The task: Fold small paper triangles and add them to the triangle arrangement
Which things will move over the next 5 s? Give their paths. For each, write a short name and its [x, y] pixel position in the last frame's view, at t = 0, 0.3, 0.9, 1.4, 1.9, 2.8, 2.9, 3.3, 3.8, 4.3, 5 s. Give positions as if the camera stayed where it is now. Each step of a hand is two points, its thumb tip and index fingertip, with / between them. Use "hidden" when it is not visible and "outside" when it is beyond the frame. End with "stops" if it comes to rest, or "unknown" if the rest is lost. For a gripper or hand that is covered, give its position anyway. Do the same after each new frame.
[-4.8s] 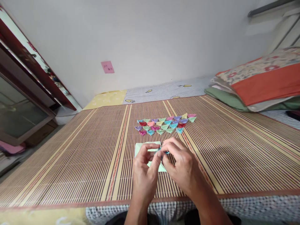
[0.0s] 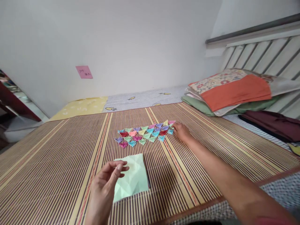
creased light green paper sheet: [130, 176] [130, 176] [130, 176] [130, 176] [127, 178] [126, 167] [128, 164] [128, 166] [122, 167] [126, 173] [128, 172]
left hand: [122, 164]/[124, 164] [119, 164]/[121, 165] [115, 165]/[117, 164] [97, 166]/[99, 166] [89, 169]/[93, 169] [100, 165]/[104, 167] [101, 165]/[104, 167] [115, 164]/[114, 160] [120, 168]/[121, 160] [116, 168]/[118, 162] [120, 163]/[125, 162]
right hand: [170, 129]/[170, 125] [164, 130]/[164, 126] [162, 131]/[162, 126] [151, 146]/[151, 149] [134, 197]/[126, 187] [142, 164]/[139, 171] [143, 162]/[140, 168] [138, 164]/[140, 170] [138, 158]/[139, 158] [141, 158]/[144, 160] [145, 152]/[143, 158]

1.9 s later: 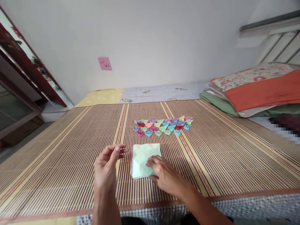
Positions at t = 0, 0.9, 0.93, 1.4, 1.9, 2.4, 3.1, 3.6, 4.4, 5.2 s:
creased light green paper sheet: [146, 160] [148, 150] [149, 147] [150, 150] [148, 148] [151, 153] [153, 153] [152, 152] [155, 152] [152, 152]
left hand: [120, 146]/[121, 147] [127, 145]/[128, 147] [128, 145]/[129, 148] [138, 147]/[134, 144] [144, 149]/[144, 144] [141, 149]/[140, 145] [144, 145]/[145, 146] [144, 145]/[144, 148] [148, 145]/[148, 145] [140, 145]/[143, 147]
right hand: [151, 177]/[144, 167] [161, 150]/[158, 156] [162, 149]/[159, 153] [157, 149]/[158, 155] [161, 143]/[160, 144] [164, 144]/[164, 147] [168, 139]/[164, 145] [167, 139]/[165, 146] [165, 141]/[159, 141] [164, 138]/[159, 140]

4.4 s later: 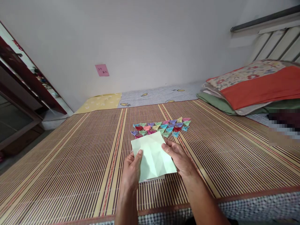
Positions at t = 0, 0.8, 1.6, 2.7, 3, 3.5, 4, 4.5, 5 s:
creased light green paper sheet: [153, 156] [150, 156] [101, 151] [145, 156] [148, 157] [143, 146] [147, 148] [142, 147] [142, 145]
light green paper sheet: hidden [158, 165] [146, 162] [152, 168] stops
left hand: [144, 150]/[146, 149] [137, 149]/[141, 152] [95, 158]/[97, 150] [134, 149]/[137, 148] [136, 152]/[135, 159] [129, 150]/[128, 155] [134, 150]/[125, 144] [144, 149]/[142, 159] [142, 149]/[142, 157]
right hand: [161, 144]/[156, 144] [161, 142]/[156, 143] [144, 176]/[142, 174] [157, 149]/[159, 153] [161, 146]/[166, 153] [161, 146]/[162, 151] [157, 146]/[156, 139] [154, 149]/[156, 152] [156, 149]/[155, 140]

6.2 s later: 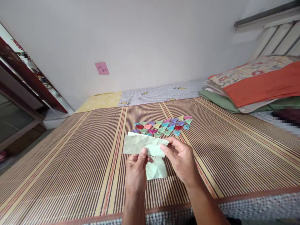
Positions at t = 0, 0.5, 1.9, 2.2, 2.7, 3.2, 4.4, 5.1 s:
creased light green paper sheet: [145, 145] [144, 145] [147, 142] [145, 143] [140, 143] [144, 142] [150, 149] [145, 151]
left hand: [149, 148]/[150, 154] [151, 149]/[148, 155] [150, 147]/[151, 152] [154, 148]/[156, 154] [149, 147]/[150, 153] [152, 149]/[151, 154] [144, 149]/[138, 142] [144, 147]/[142, 147]
right hand: [161, 146]/[160, 146] [159, 147]/[158, 137] [161, 145]/[162, 151] [159, 145]/[162, 151] [171, 137]/[173, 136] [161, 144]/[161, 150] [165, 155]/[154, 156] [155, 150]/[158, 154]

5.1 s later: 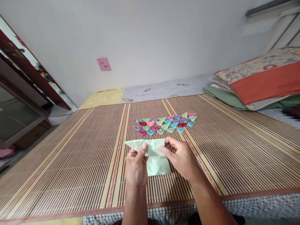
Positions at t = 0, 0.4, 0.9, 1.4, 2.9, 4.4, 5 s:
creased light green paper sheet: [149, 147] [153, 147] [153, 144] [150, 143] [149, 143] [155, 150] [156, 148]
left hand: [148, 143]/[145, 143] [149, 145]/[149, 151] [152, 145]/[149, 146] [152, 144]/[150, 150] [150, 144]/[148, 147] [147, 146]/[145, 150] [151, 147]/[145, 155]
right hand: [158, 146]/[162, 150] [167, 139]/[172, 150] [161, 144]/[165, 152] [160, 142]/[161, 147] [168, 138]/[163, 131] [167, 149]/[163, 154] [166, 146]/[168, 151]

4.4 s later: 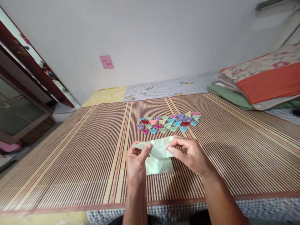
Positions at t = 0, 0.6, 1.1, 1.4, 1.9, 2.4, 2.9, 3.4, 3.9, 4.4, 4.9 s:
left hand: [151, 144]/[148, 147] [155, 145]/[148, 153] [158, 145]/[151, 144] [157, 144]/[154, 144] [156, 144]/[153, 145] [153, 142]/[151, 143] [149, 143]/[141, 137] [145, 142]/[143, 145] [145, 141]/[143, 144] [146, 140]/[142, 143] [147, 141]/[142, 145]
right hand: [170, 147]/[167, 152] [169, 145]/[172, 149] [170, 145]/[172, 148] [170, 145]/[172, 149] [168, 146]/[170, 149] [165, 148]/[167, 148] [169, 143]/[172, 144] [169, 142]/[171, 143] [169, 140]/[171, 128] [171, 137]/[174, 134] [171, 136]/[174, 142]

